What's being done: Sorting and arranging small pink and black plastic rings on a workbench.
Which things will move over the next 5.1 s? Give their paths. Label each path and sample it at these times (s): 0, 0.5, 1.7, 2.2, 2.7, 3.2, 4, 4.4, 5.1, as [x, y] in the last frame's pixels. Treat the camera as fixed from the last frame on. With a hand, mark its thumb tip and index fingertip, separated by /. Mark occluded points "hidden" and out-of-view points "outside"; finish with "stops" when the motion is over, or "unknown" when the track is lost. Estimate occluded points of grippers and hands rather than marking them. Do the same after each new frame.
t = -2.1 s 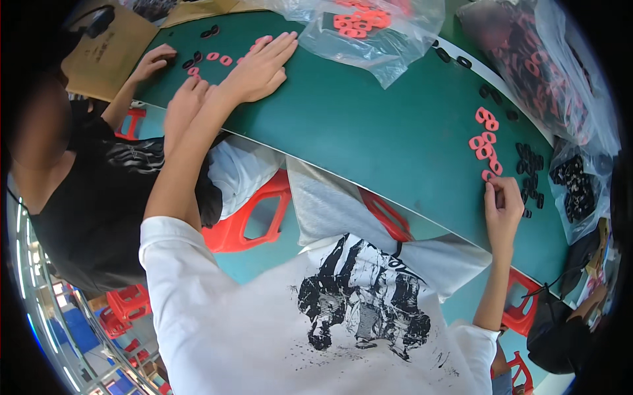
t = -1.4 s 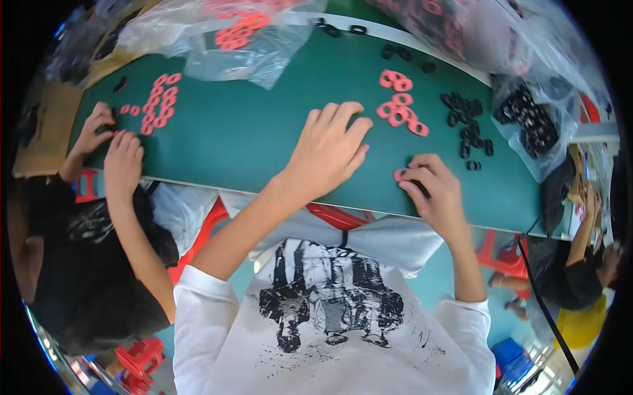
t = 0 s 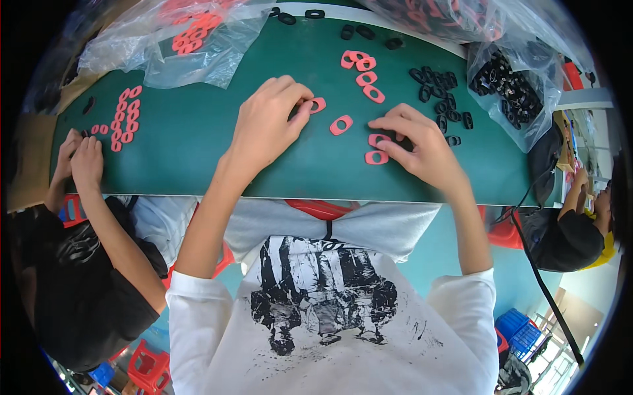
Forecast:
pink plastic ring: [377, 157] [377, 157] [377, 157] [375, 158] [390, 154] hidden hidden hidden hidden
pink plastic ring: [341, 124] [341, 124] [348, 126] [358, 123] [358, 123] hidden hidden hidden hidden
pink plastic ring: [315, 105] [328, 104] [325, 104] [360, 108] [357, 111] hidden hidden hidden hidden
left hand: [306, 106]/[309, 99] [318, 113]/[317, 104] [318, 116]/[320, 105] [353, 132]/[357, 111] [349, 136]/[352, 113] [379, 150]/[379, 99] [351, 153]/[355, 109] [206, 136]/[214, 93] [248, 112]/[264, 79]
right hand: [385, 142]/[381, 131] [378, 143]/[380, 133] [362, 122]/[348, 118] [382, 169]/[382, 153] [390, 155]/[389, 142] [386, 156]/[391, 142] [401, 146]/[397, 140] [405, 157]/[402, 152] [396, 152]/[398, 145]

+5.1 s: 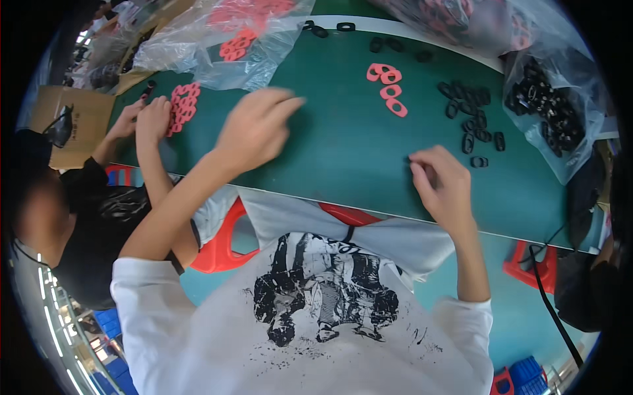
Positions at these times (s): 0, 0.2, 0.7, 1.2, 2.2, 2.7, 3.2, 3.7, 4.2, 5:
pink plastic ring: [397, 108] [397, 108] [382, 142] [378, 150] [356, 165] stops
pink plastic ring: [391, 92] [391, 92] [391, 92] [391, 92] [391, 92] [391, 92] [327, 109] [313, 135] [325, 145] hidden
pink plastic ring: hidden hidden [350, 125] [356, 138] [347, 154] stops
pink plastic ring: hidden hidden hidden [352, 111] [390, 148] [372, 176] stops
pink plastic ring: hidden hidden hidden [347, 101] [335, 136] [346, 145] [346, 144] [346, 144] [350, 145] hidden
left hand: [281, 118]/[294, 90] [376, 83]/[389, 60] [343, 132]/[360, 106] [348, 153]/[354, 141] [334, 146]/[328, 140] [336, 159]/[337, 147] [330, 106]/[336, 101] [311, 130]/[309, 121] [330, 157]/[318, 146] [320, 163]/[326, 131]
right hand: [415, 166]/[416, 159] [395, 122]/[399, 107] [393, 138]/[393, 124] [386, 173]/[383, 154] [396, 147]/[394, 135] [381, 176]/[380, 159] [407, 156]/[408, 144] [406, 173]/[407, 159] [359, 146]/[353, 130] [347, 111]/[347, 104]

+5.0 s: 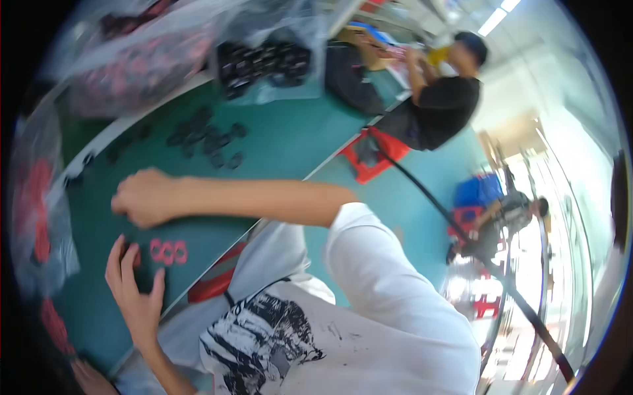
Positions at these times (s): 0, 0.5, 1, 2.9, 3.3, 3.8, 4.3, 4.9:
left hand: [155, 273]/[135, 246] [183, 256]/[166, 219] [172, 249]/[162, 216] [156, 280]/[136, 235] [102, 311]/[83, 273] [80, 325]/[57, 294] [54, 221]/[49, 221] [58, 161]/[65, 146]
right hand: [138, 216]/[135, 211] [195, 242]/[198, 230] [181, 251]/[189, 240] [240, 216]/[232, 210] [244, 225]/[235, 217] [243, 221]/[234, 217] [210, 213]/[208, 211] [157, 242]/[164, 242]

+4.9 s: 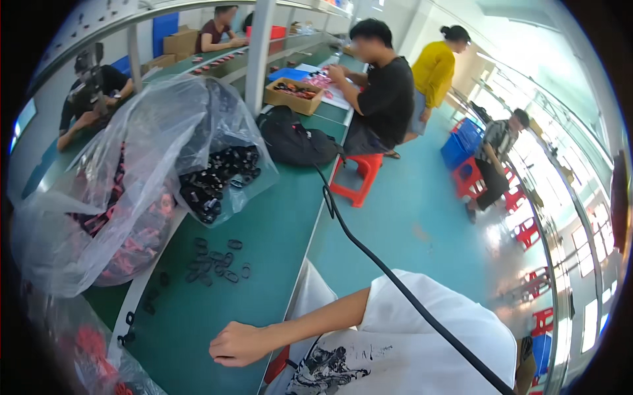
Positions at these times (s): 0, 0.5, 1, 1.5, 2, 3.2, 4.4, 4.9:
bunch of pink plastic rings: hidden hidden hidden hidden hidden [222, 348] [229, 327] [229, 327]
pink plastic ring: hidden hidden hidden hidden hidden hidden [175, 341] [181, 363]
pink plastic ring: hidden hidden hidden hidden hidden hidden [201, 348] [193, 371]
left hand: [95, 330]/[93, 316] [99, 276]/[105, 268] [102, 259]/[110, 255] [88, 244]/[98, 244] [108, 392]/[112, 384] [241, 340]/[186, 333] [205, 357]/[198, 352] [191, 376]/[190, 379]
right hand: [218, 359]/[223, 356] [216, 364]/[221, 358] [216, 364]/[221, 359] [218, 358]/[222, 354] [226, 354]/[225, 353] [219, 341]/[189, 332] [180, 328]/[173, 329] [182, 353]/[172, 355]

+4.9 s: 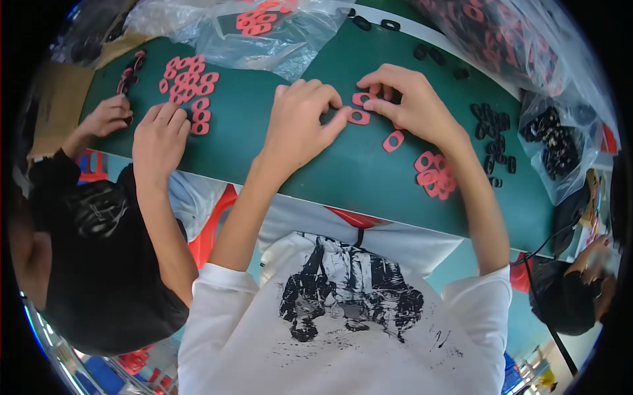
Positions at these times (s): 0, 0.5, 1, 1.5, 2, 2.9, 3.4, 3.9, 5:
pink plastic ring: [363, 99] [365, 101] [368, 96] [377, 106] stops
pink plastic ring: [358, 117] [367, 114] [371, 109] [378, 121] stops
pink plastic ring: [394, 141] [394, 141] [394, 141] [394, 141] [389, 160] [381, 144] [383, 144] [381, 138] [382, 136]
pink plastic ring: hidden [403, 118] [407, 105] [380, 93] stops
pink plastic ring: hidden hidden hidden hidden hidden [437, 128] [437, 128] [437, 128] [413, 99]
left hand: [343, 112]/[338, 111] [353, 126]/[348, 120] [354, 115]/[356, 99] [360, 131]/[364, 112] [374, 167]/[382, 157] [378, 151]/[375, 140] [377, 154]/[373, 143] [377, 148]/[374, 139] [361, 174]/[371, 165]
right hand: [376, 100]/[368, 84] [401, 120]/[399, 105] [402, 106]/[405, 91] [381, 94]/[379, 84] [402, 85]/[396, 81] unknown

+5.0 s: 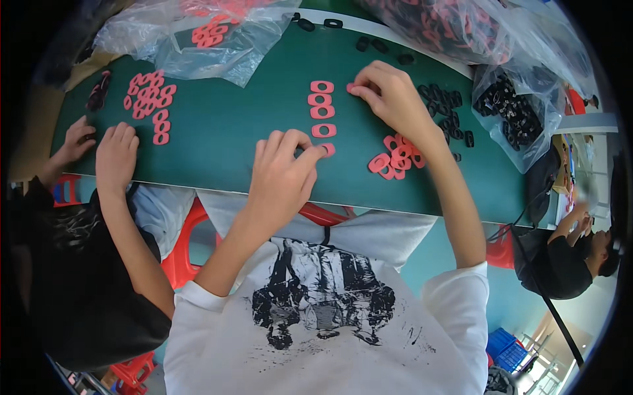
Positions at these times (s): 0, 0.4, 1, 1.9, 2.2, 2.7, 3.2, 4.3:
pink plastic ring: [354, 89] [323, 75] stops
pink plastic ring: [325, 150] [322, 138] stops
pink plastic ring: hidden hidden [381, 162] [319, 153] [315, 153] [310, 152] [304, 152] [304, 152]
pink plastic ring: hidden hidden hidden [346, 171] [320, 171] [313, 168] [307, 166] [307, 166]
pink plastic ring: hidden hidden hidden hidden hidden [378, 171] [362, 172] [314, 189]
pink plastic ring: hidden hidden hidden hidden hidden hidden [386, 158] [353, 185]
left hand: [313, 167]/[320, 156] [316, 152]/[320, 132] [367, 152]/[373, 111] [313, 166]/[313, 151] [315, 166]/[308, 156] [334, 165]/[325, 154] [336, 205]/[340, 194] [306, 206]/[309, 191]
right hand: [354, 90]/[359, 85] [324, 73]/[321, 64] [417, 157]/[414, 144] [354, 190]/[353, 175] [329, 183]/[331, 173] [392, 172]/[392, 161] [388, 190]/[391, 187] [358, 197]/[359, 189]

